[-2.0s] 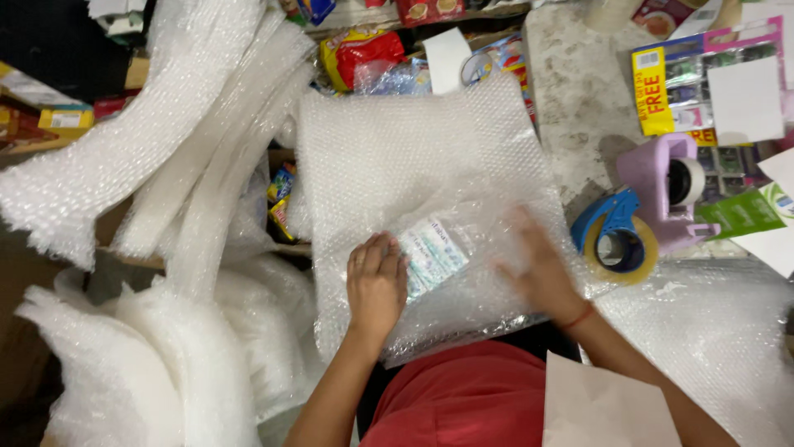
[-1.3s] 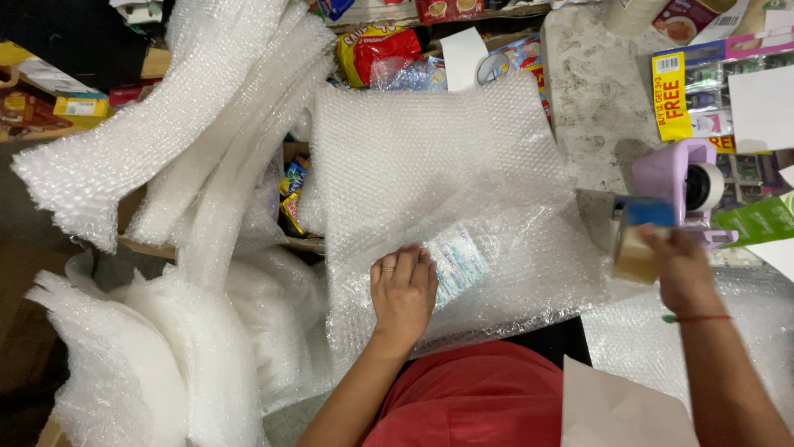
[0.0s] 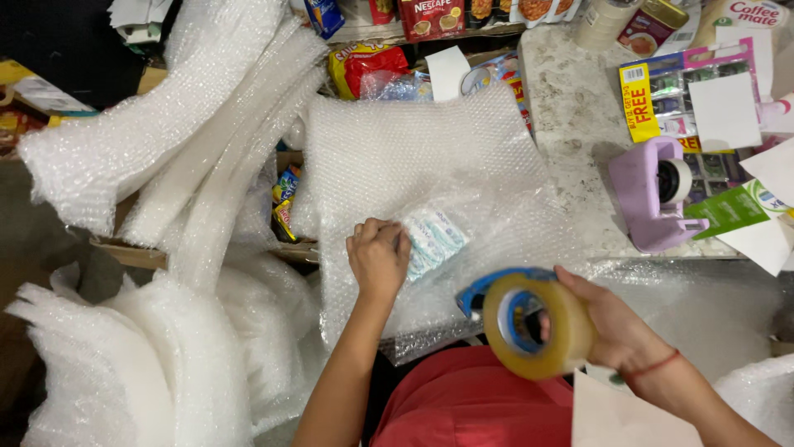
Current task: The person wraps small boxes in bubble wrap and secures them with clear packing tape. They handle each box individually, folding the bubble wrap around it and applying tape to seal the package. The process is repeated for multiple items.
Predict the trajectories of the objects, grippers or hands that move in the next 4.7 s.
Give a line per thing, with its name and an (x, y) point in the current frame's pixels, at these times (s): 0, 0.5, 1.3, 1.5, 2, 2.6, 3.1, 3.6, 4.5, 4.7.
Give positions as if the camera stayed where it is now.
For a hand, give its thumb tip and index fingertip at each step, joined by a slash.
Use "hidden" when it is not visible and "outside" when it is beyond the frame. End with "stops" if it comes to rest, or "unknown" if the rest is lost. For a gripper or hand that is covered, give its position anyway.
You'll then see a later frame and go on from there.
small Antabax box in bubble wrap: (431, 242) (397, 238) (433, 232) (427, 228) (428, 243) (510, 252) (436, 272) (437, 261) (430, 244) (430, 246)
blue dispenser with clear packing tape roll: (530, 322) (439, 226) (520, 304) (567, 332) (621, 202) (617, 212) stops
left hand: (405, 235)/(401, 229) (415, 255)/(368, 205) (402, 234)/(398, 212) (394, 225)/(392, 208) (455, 193)/(426, 196) (479, 311)/(439, 193) (455, 309)/(395, 231) (453, 297)/(376, 229) (445, 272)/(429, 245) (442, 258)/(426, 252)
right hand: (563, 267)/(536, 290) (450, 178)/(435, 203) (557, 249)/(527, 274) (615, 272)/(576, 302) (582, 225)/(605, 220) (532, 302)/(514, 216) (460, 323)/(446, 277) (484, 299)/(489, 277) (458, 249)/(449, 259) (451, 244)/(441, 244)

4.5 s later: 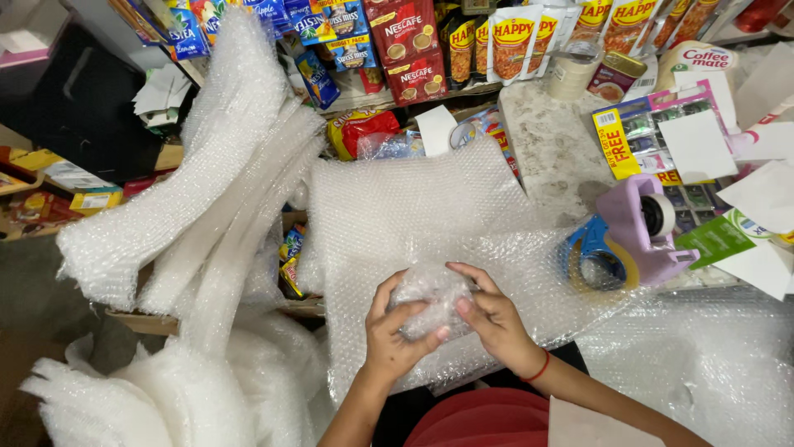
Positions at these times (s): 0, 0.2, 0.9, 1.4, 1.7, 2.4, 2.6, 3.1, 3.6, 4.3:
small Antabax box in bubble wrap: (432, 302) (432, 304) (436, 318) (440, 325) (442, 298) (416, 270) (417, 270) (417, 275) (417, 274) (420, 291)
blue dispenser with clear packing tape roll: (598, 260) (598, 260) (598, 260) (598, 260) (598, 260) (608, 262) (608, 262) (603, 267) (600, 262) (504, 264)
left hand: (447, 329)/(431, 303) (444, 316)/(429, 310) (422, 307)/(434, 286) (444, 333)/(448, 305) (437, 312)/(434, 299) (407, 279)/(404, 273) (409, 279)/(405, 274) (409, 280)/(406, 274) (413, 286)/(409, 278) (433, 301)/(430, 290)
right hand: (458, 307)/(451, 316) (452, 302)/(443, 302) (448, 310)/(433, 296) (448, 328)/(441, 299) (525, 270)/(537, 230) (580, 286)/(594, 278) (583, 290)/(595, 283) (583, 293)/(588, 285) (589, 292)/(595, 287) (558, 229)/(527, 256)

